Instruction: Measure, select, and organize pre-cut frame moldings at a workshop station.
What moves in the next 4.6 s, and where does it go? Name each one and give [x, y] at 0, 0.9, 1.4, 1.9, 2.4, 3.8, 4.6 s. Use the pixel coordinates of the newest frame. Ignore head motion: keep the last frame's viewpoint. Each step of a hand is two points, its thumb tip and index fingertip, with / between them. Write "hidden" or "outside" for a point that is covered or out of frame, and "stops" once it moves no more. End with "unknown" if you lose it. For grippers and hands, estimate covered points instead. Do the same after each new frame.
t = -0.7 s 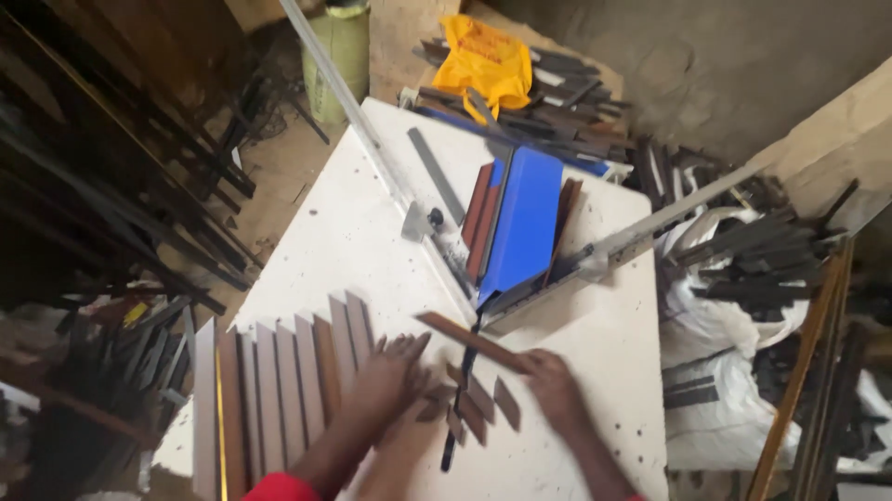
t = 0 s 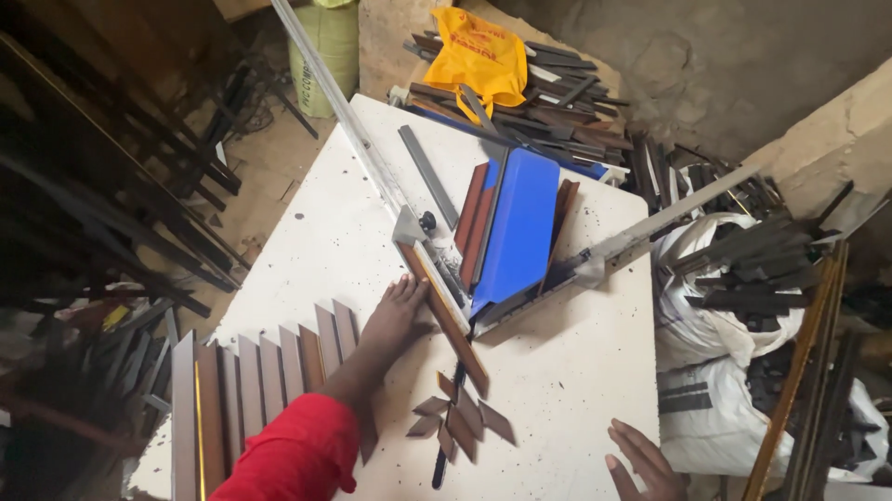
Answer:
brown molding with gold edge: [443, 315] [434, 292] [365, 366] stops
bunch of small molding offcuts: [459, 416] [459, 416] [458, 412] [531, 417] hidden hidden hidden
bundle of mitered frame moldings: [251, 404] [251, 404] [251, 404] [251, 404] [251, 404] [152, 424] [152, 438]
left hand: [429, 320]/[428, 277] [436, 323]/[424, 279] [370, 421]/[361, 376] [350, 453]/[354, 407] [371, 464]/[372, 418] [192, 416]/[196, 421] [205, 409]/[213, 409]
right hand: [610, 456]/[611, 428] [597, 468]/[592, 447] [457, 459]/[458, 416] [508, 422]/[518, 404] [653, 440]/[657, 427] [268, 425]/[266, 397] [205, 470]/[227, 406]

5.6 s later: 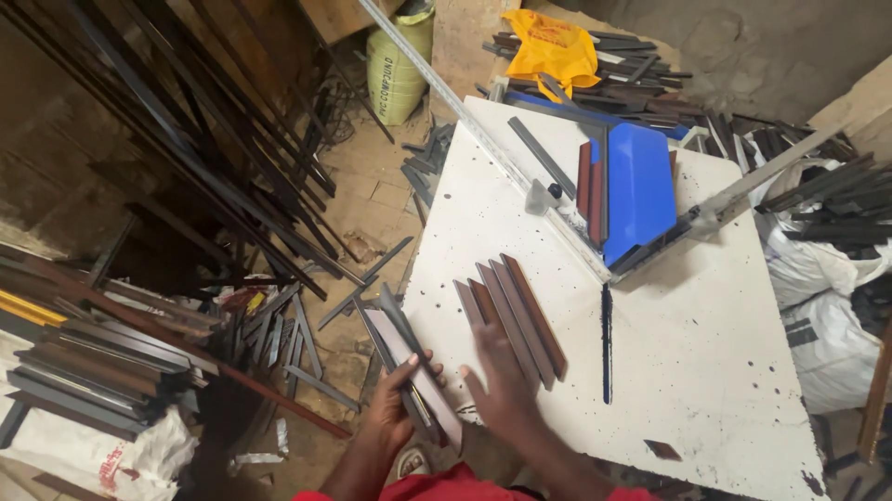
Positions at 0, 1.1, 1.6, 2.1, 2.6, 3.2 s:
brown molding with gold edge: [535, 315] [535, 315] [535, 315] [535, 315] [535, 315] [571, 370]
bundle of mitered frame moldings: [411, 373] [409, 357] [418, 360] [417, 361] [423, 357] [465, 375]
pair of gray-brown moldings: [517, 321] [517, 321] [500, 309] [473, 316] [430, 350] hidden
left hand: [415, 356]/[423, 355] [389, 353]/[422, 342] [390, 359]/[440, 344] [386, 357]/[433, 344] [406, 350]/[440, 344] [440, 349]/[481, 343]
right hand: [454, 375]/[465, 329] [438, 401]/[432, 357] [495, 346]/[506, 314] [491, 362]/[500, 321] [435, 405]/[455, 349] [559, 378]/[559, 366]

